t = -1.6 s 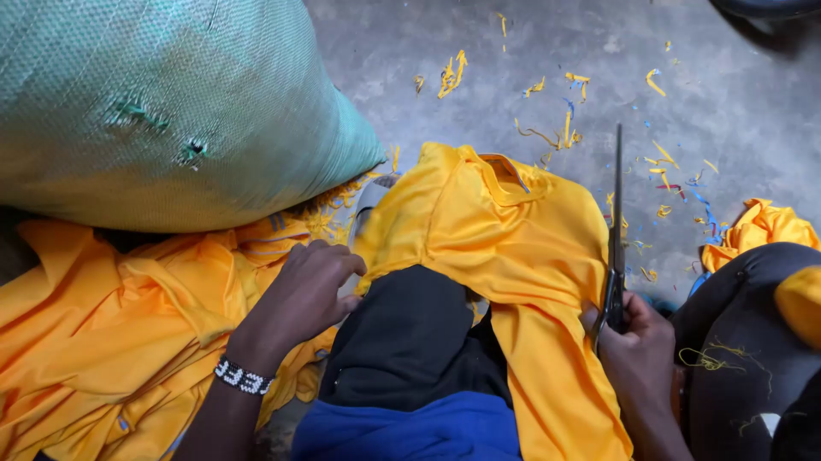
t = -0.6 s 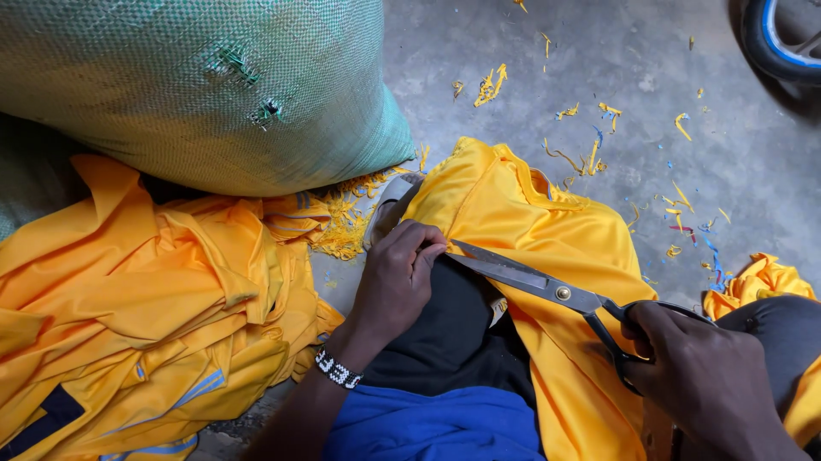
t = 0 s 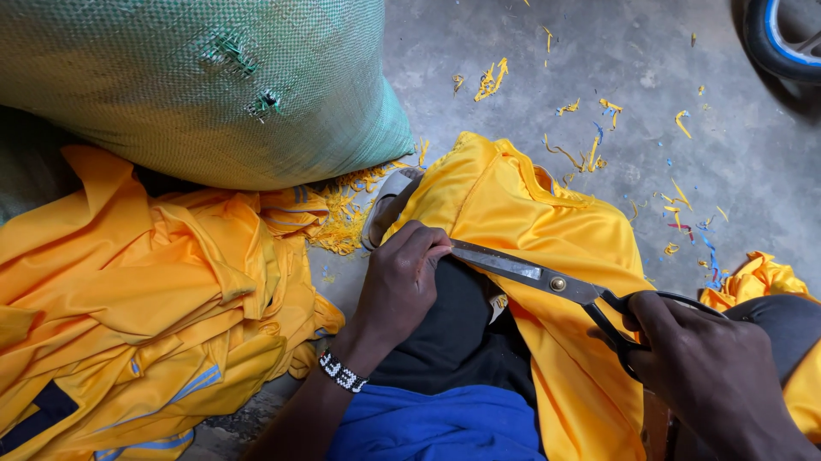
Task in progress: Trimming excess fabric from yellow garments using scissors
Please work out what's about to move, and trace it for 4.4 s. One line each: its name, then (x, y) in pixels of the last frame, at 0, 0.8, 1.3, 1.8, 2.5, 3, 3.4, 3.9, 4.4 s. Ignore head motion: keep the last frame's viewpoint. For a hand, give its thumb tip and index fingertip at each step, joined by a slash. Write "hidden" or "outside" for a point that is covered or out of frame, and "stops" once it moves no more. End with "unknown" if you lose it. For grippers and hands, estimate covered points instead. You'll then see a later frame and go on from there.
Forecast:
large black-handled scissors: (561, 284) (584, 273) (587, 274) (586, 269) (594, 267) (600, 261) (592, 254) (605, 291) (580, 301)
yellow jersey with blue stripes: (554, 248) (550, 267) (550, 267) (550, 267) (554, 262) (563, 271) (562, 274) (565, 285) (568, 260)
left hand: (441, 251)/(445, 244) (391, 241)/(390, 226) (422, 203)/(427, 202) (355, 263)/(359, 261) (444, 168)/(462, 176) (483, 259)/(482, 215) (480, 281)/(480, 244) (458, 261)/(461, 259) (456, 257)/(457, 260)
right hand: (639, 361)/(643, 318) (625, 336)/(645, 321) (598, 335)/(634, 340) (589, 330)/(629, 338) (591, 328)/(629, 343) (594, 322)/(628, 335) (586, 315)/(623, 328) (641, 368)/(655, 344) (634, 363)/(670, 353)

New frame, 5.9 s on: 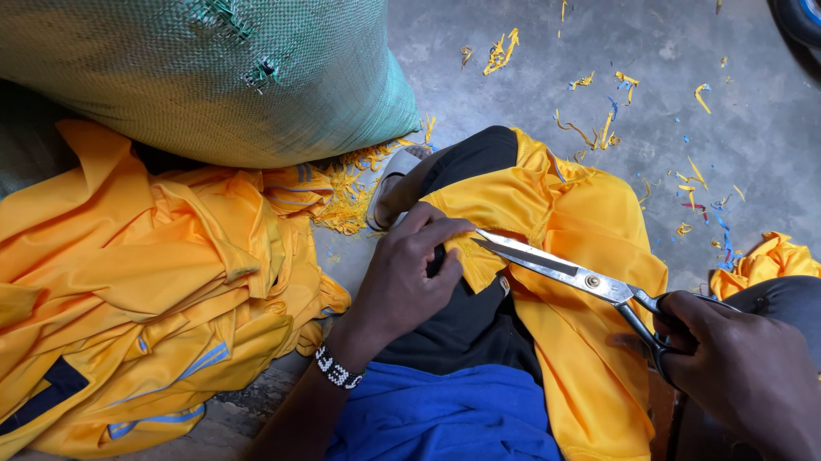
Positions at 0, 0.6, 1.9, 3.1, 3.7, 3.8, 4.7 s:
large black-handled scissors: (593, 282) (604, 280) (592, 282) (578, 263) (564, 270) (578, 266) (579, 276)
left hand: (454, 256)/(471, 230) (454, 237)/(460, 239) (443, 236)/(443, 232) (423, 233)/(427, 228) (409, 234)/(412, 232) (389, 227)/(392, 231) (436, 221)/(436, 214)
right hand: (650, 352)/(680, 339) (658, 359)/(693, 349) (642, 358)/(696, 351) (632, 331)/(667, 315) (640, 344)/(646, 326) (644, 342)/(660, 325) (654, 351)/(658, 329)

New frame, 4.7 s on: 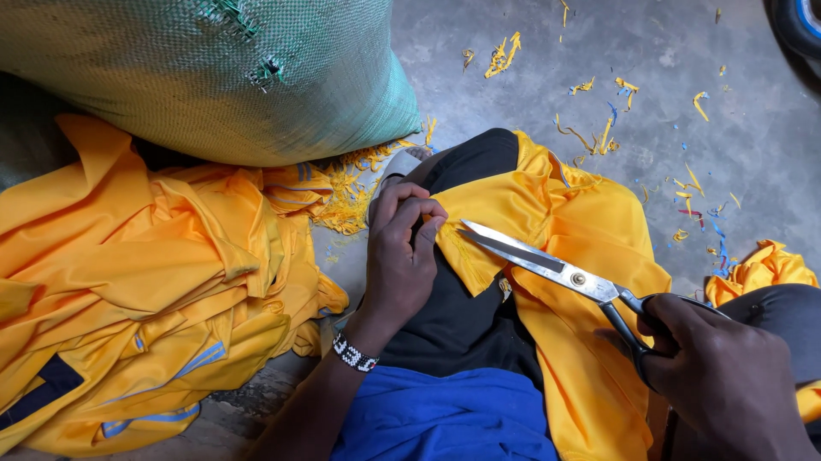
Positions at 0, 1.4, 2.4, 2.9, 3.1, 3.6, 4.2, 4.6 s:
large black-handled scissors: (579, 279) (542, 272) (524, 164) (542, 153) (538, 155) (533, 154) (530, 153) (533, 187)
yellow jersey with blue stripes: (572, 243) (570, 250) (595, 232) (600, 253) (600, 253) (600, 255) (599, 254) (549, 268)
left hand: (441, 222)/(440, 216) (430, 225)/(431, 217) (439, 217)/(448, 175) (463, 245)/(476, 211) (470, 233)/(477, 216) (459, 230)/(469, 215) (455, 220)/(464, 218) (438, 207)/(442, 208)
right hand: (653, 355)/(656, 333) (608, 340)/(611, 308) (501, 228)/(522, 238) (506, 209)/(529, 222) (507, 209)/(529, 223) (504, 211)/(524, 223) (500, 213)/(520, 226) (547, 264)/(570, 255)

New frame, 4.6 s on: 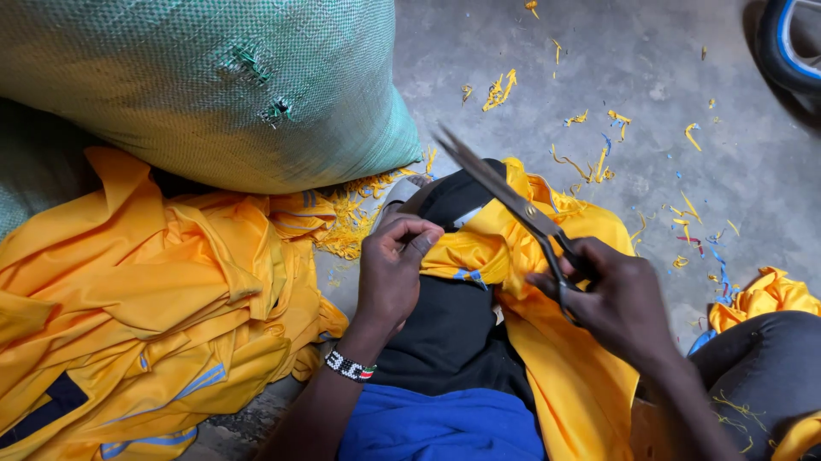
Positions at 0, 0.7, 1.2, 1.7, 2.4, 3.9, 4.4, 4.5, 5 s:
large black-handled scissors: (527, 211) (557, 286) (556, 286) (556, 287) (576, 264) (580, 285) (569, 280) stops
yellow jersey with blue stripes: (545, 288) (561, 258) (562, 258) (560, 259) (551, 280) (565, 251) stops
left hand: (436, 230)/(440, 231) (438, 239)/(444, 235) (440, 239)/(445, 235) (444, 239)/(450, 237) (395, 246)/(399, 246) (464, 218)/(453, 220) (457, 216)/(453, 220) (455, 218)/(452, 221) (453, 214)/(450, 215)
right hand: (541, 285)/(563, 276) (593, 365)/(649, 352) (601, 365)/(652, 355) (599, 373)/(657, 362) (616, 346)/(656, 346) (651, 364)/(665, 349) (611, 355)/(658, 343) (612, 354)/(659, 345) (631, 359)/(657, 348)

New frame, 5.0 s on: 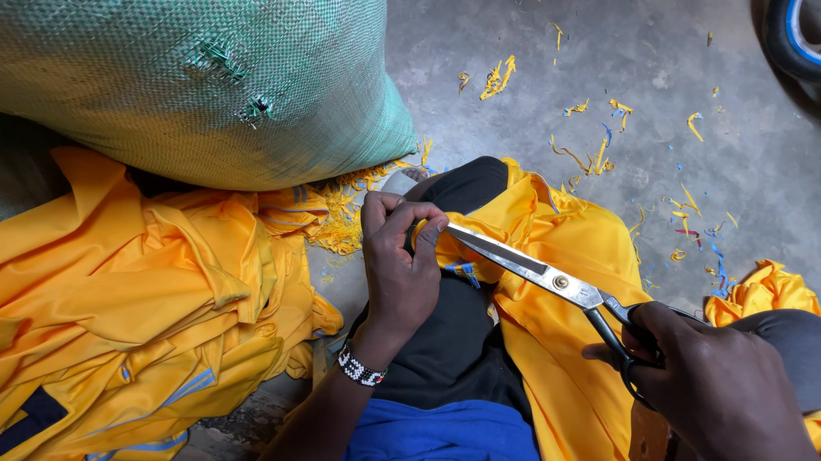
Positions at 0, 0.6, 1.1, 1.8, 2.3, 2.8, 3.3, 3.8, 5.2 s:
large black-handled scissors: (561, 283) (519, 190) (546, 262) (578, 321) (562, 325) (545, 322) (546, 323) (538, 324) (554, 330)
yellow jersey with blue stripes: (559, 252) (597, 282) (577, 266) (573, 278) (567, 281) (566, 272) (573, 276) (568, 274) (576, 280)
left hand: (442, 221)/(439, 221) (446, 279)/(450, 258) (494, 264)/(492, 268) (510, 281)/(496, 203) (511, 307)/(496, 216) (505, 310)/(495, 220) (493, 279)/(500, 230) (497, 307)/(494, 217) (504, 298)/(511, 240)
right hand: (630, 368)/(656, 356) (487, 255)/(510, 262) (516, 337)/(548, 340) (576, 399)/(614, 394) (553, 409)/(599, 402) (531, 422)/(586, 394) (536, 420)/(582, 402) (525, 433)/(587, 399) (529, 430)/(593, 409)

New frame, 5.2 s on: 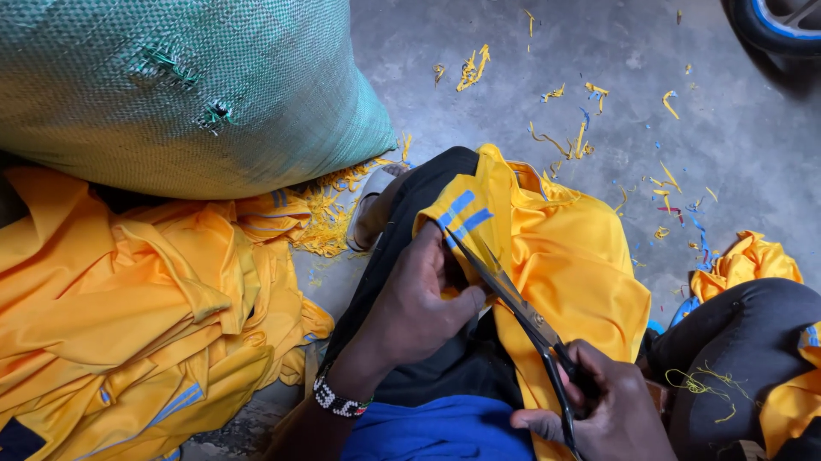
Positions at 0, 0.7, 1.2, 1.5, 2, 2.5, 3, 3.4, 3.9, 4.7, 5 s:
large black-handled scissors: (535, 323) (539, 329) (538, 330) (529, 323) (533, 332) (529, 325) (525, 315) (537, 327) (525, 328) (600, 308) (675, 272)
left hand: (477, 295)/(481, 235) (488, 308)/(478, 253) (463, 287)/(476, 236) (476, 304)/(473, 255) (452, 295)/(468, 241) (480, 309)/(469, 247) (486, 318)/(469, 259) (471, 300)/(470, 247) (482, 312)/(474, 261) (308, 211)/(291, 182) (469, 218)/(456, 190)
right hand: (514, 425)/(576, 401) (525, 439)/(581, 407) (526, 428)/(591, 410) (511, 427)/(572, 394) (519, 420)/(575, 403) (519, 408)/(581, 401) (519, 407)/(575, 395) (526, 424)/(585, 405) (510, 432)/(579, 409) (579, 376)/(621, 382) (635, 335)/(667, 351)

